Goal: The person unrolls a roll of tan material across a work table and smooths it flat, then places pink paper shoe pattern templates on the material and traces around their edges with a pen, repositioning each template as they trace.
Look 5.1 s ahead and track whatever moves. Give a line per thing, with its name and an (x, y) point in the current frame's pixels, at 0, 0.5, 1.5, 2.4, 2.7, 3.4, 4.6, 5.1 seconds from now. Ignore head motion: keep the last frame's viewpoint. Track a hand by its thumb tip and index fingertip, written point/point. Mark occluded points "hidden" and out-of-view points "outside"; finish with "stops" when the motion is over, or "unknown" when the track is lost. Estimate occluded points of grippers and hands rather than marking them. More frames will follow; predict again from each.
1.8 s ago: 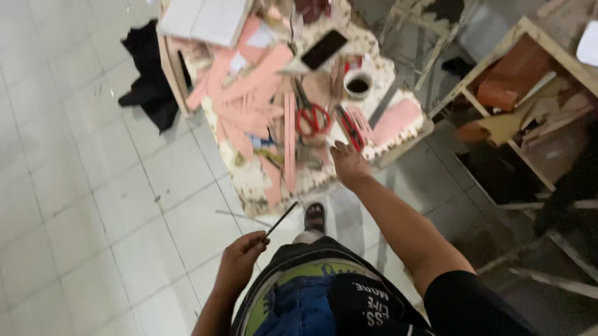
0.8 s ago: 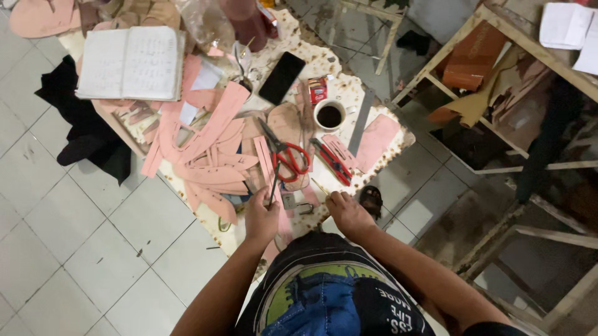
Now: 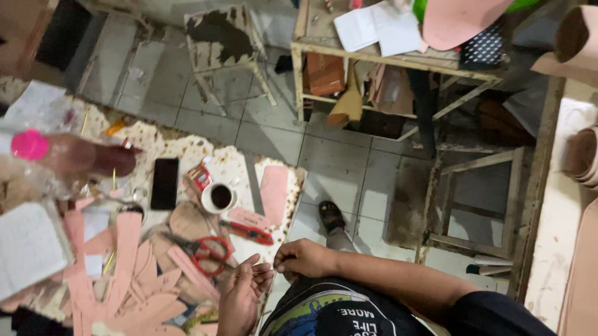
pink U-shaped shoe template with red print on one side: (458, 19) (461, 12) (469, 210) outside outside outside outside outside
pink U-shaped shoe template: hidden hidden (448, 171) outside outside stops
large sheet of tan material: (583, 271) (583, 271) (583, 271) (583, 271) (583, 271) outside outside outside
thin gold pen: (269, 270) (282, 263) (305, 250) (428, 333) outside outside hidden hidden
left hand: (244, 266)/(255, 257) (220, 225)/(226, 223) (306, 251)/(309, 243) outside/(436, 327) outside outside/(558, 332) outside outside
right hand: (282, 268)/(279, 267) (467, 30)/(486, 22) (529, 221)/(524, 220) outside outside outside outside outside

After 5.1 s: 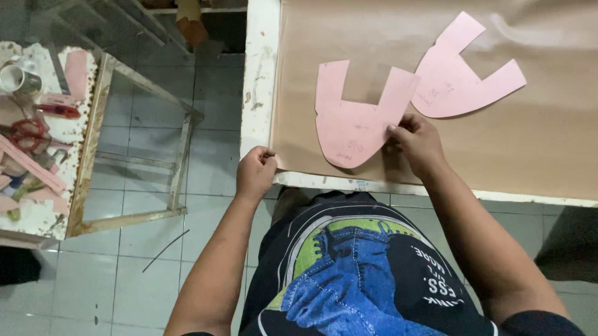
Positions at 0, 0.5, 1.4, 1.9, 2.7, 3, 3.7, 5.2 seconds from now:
pink U-shaped shoe template with red print on one side: (353, 129) (330, 139) (331, 140) (331, 140) (331, 140) (329, 132) (331, 140) (326, 135)
large sheet of tan material: (437, 93) (418, 121) stops
thin gold pen: hidden hidden hidden hidden hidden (306, 159) (387, 96) (393, 97)
left hand: (273, 159)/(273, 154) (297, 149)/(290, 124) (297, 152)/(293, 126) (297, 153)/(293, 128) (293, 147)/(290, 126) (300, 139)/(317, 125) (311, 167)/(299, 133) (309, 168)/(308, 141)
right hand: (392, 126)/(390, 121) (364, 137)/(378, 124) (369, 144)/(381, 120) (368, 146)/(382, 121) (367, 148)/(380, 125) (320, 174)/(318, 157) (375, 123)/(390, 90) (377, 126)/(396, 93)

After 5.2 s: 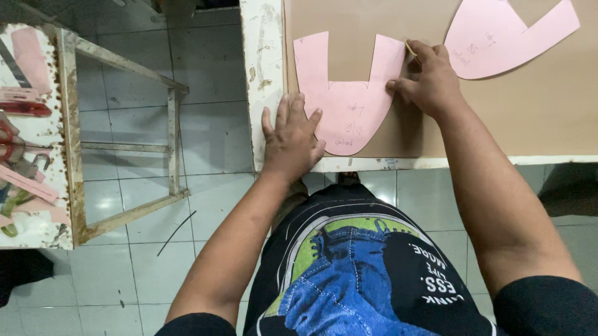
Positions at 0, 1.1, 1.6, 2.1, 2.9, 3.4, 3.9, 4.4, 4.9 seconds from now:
pink U-shaped shoe template with red print on one side: (348, 112) (325, 97) stops
thin gold pen: (410, 49) (309, 121) (301, 86) (293, 51) (329, 21) (337, 27) (356, 73) (372, 54) (383, 26)
left hand: (321, 144)/(316, 114) (355, 143)/(355, 125) (354, 140)/(353, 122) (332, 111)/(314, 78) (318, 94)/(305, 66) (319, 133)/(314, 68) (321, 123)/(315, 73) (342, 115)/(362, 84) (333, 119)/(361, 84)
right hand: (392, 86)/(413, 43) (308, 116)/(308, 111) (303, 102)/(303, 100) (290, 58)/(293, 54) (324, 21)/(324, 18) (333, 29)/(334, 26) (355, 76)/(355, 72) (377, 49)/(379, 46) (384, 24)/(387, 22)

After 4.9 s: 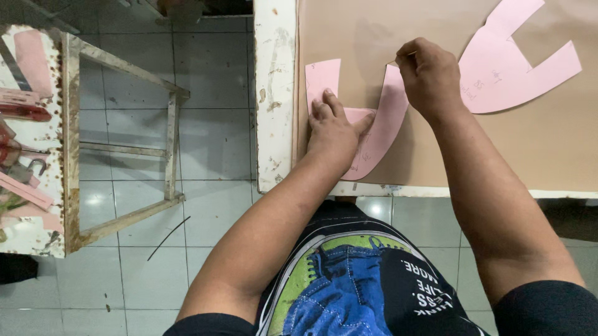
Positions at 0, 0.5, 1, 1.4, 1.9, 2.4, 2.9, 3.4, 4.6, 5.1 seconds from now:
pink U-shaped shoe template with red print on one side: (361, 136) (361, 136) (361, 136) (361, 136) (361, 136) (361, 136) (361, 136) (361, 136) (418, 13) (431, 27)
thin gold pen: (400, 58) (433, 70) (394, 150) (355, 180) hidden hidden hidden (314, 126) (553, 24) (471, 99)
left hand: (344, 143)/(374, 111) (344, 137)/(372, 112) (339, 131)/(362, 109) (333, 160)/(327, 107) (319, 127)/(331, 111) (327, 140)/(322, 97) (317, 146)/(294, 107) (319, 145)/(297, 117) (319, 144)/(302, 110) (326, 125)/(314, 99)
right hand: (401, 56)/(404, 55) (430, 71)/(434, 71) (398, 154)/(396, 150) (364, 188)/(359, 179) (328, 163)/(325, 158) (384, 102)/(392, 80) (381, 108)/(409, 69) (319, 122)/(317, 117) (498, 33)/(510, 31) (446, 102)/(454, 82)

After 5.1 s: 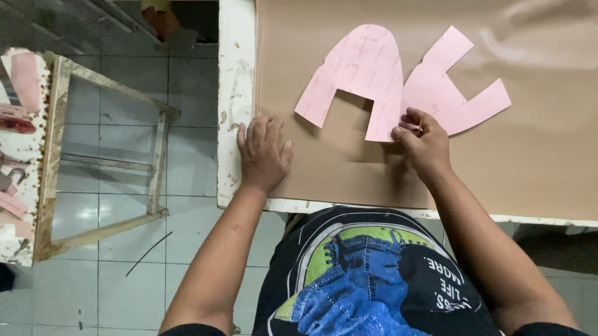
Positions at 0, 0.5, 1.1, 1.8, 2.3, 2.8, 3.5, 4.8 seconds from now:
pink U-shaped shoe template with red print on one side: (363, 65) (357, 58) (441, 45) (405, 136) (405, 143) (404, 143) (400, 140) (399, 139)
thin gold pen: (418, 127) (405, 109) hidden hidden (446, 171) hidden hidden (448, 174)
left hand: (289, 146)/(278, 122) (305, 127)/(295, 111) (303, 130)/(293, 109) (344, 191)/(344, 168) (341, 196)/(342, 180) stops
right hand: (395, 129)/(404, 111) (394, 117)/(398, 104) (454, 109)/(455, 99) (441, 183)/(442, 168) (433, 179)/(438, 165) stops

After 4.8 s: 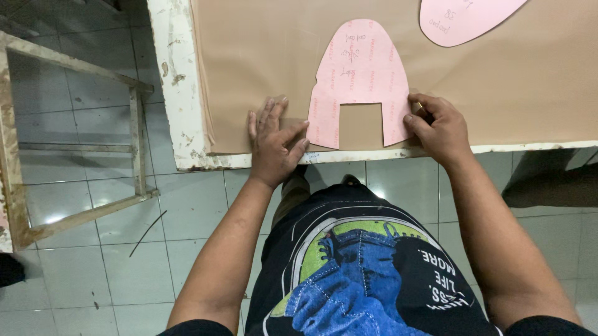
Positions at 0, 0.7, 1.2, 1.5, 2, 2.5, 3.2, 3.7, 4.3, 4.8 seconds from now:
thin gold pen: (421, 105) (421, 105) (421, 106) (421, 107) (398, 93) (371, 77) hidden hidden (418, 121) (417, 143)
left hand: (307, 142)/(307, 126) (307, 141)/(306, 126) (307, 142)/(306, 126) (307, 140)/(306, 126) (356, 129)/(348, 102) (386, 134)/(372, 85) (397, 140)/(373, 92) (388, 134)/(369, 63) (387, 138)/(366, 65) (383, 139)/(361, 63)
right hand: (408, 118)/(413, 99) (408, 119)/(412, 98) (408, 119)/(412, 99) (406, 119)/(411, 99) (405, 118)/(411, 98) (374, 68)/(371, 69) (314, 111)/(315, 111) (353, 12)/(354, 13) (425, 121)/(424, 119) (418, 147)/(419, 144)

